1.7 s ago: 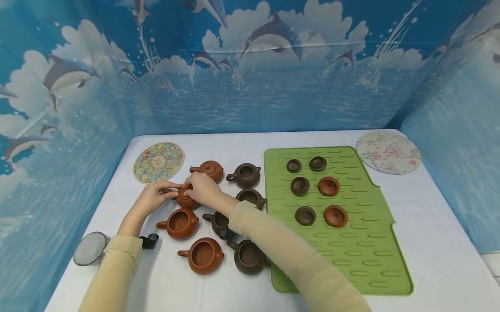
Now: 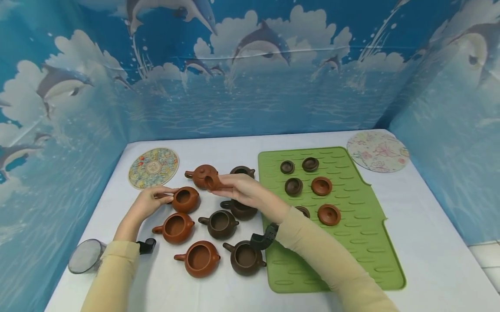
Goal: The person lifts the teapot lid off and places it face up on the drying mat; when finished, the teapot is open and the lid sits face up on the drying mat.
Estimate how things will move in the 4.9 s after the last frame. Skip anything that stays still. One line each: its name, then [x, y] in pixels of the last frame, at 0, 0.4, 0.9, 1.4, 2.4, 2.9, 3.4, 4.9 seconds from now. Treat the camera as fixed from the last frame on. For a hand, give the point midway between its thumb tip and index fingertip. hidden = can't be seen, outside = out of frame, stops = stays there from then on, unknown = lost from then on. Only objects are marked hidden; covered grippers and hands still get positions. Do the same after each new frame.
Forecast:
small red clay teapot lid: [211, 180] [270, 171] [332, 158] [335, 164] stops
left hand: [183, 194] [183, 195] [183, 194] [183, 194] [182, 193] [184, 176] [198, 167] [200, 172]
right hand: [224, 178] [278, 168] [343, 152] [348, 157] [349, 155] [303, 146] [231, 155] [216, 165]

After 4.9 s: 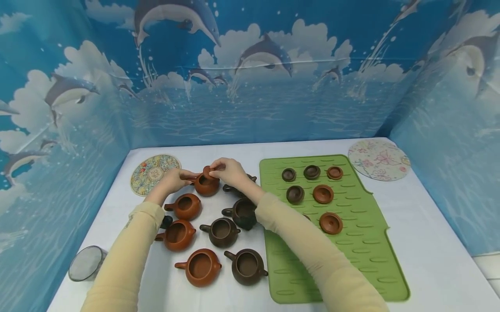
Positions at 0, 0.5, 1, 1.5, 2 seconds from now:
red clay teapot lid: [210, 172] [279, 171] [345, 182] [353, 190] [346, 195]
right hand: [218, 171] [289, 168] [355, 177] [358, 184] [354, 188]

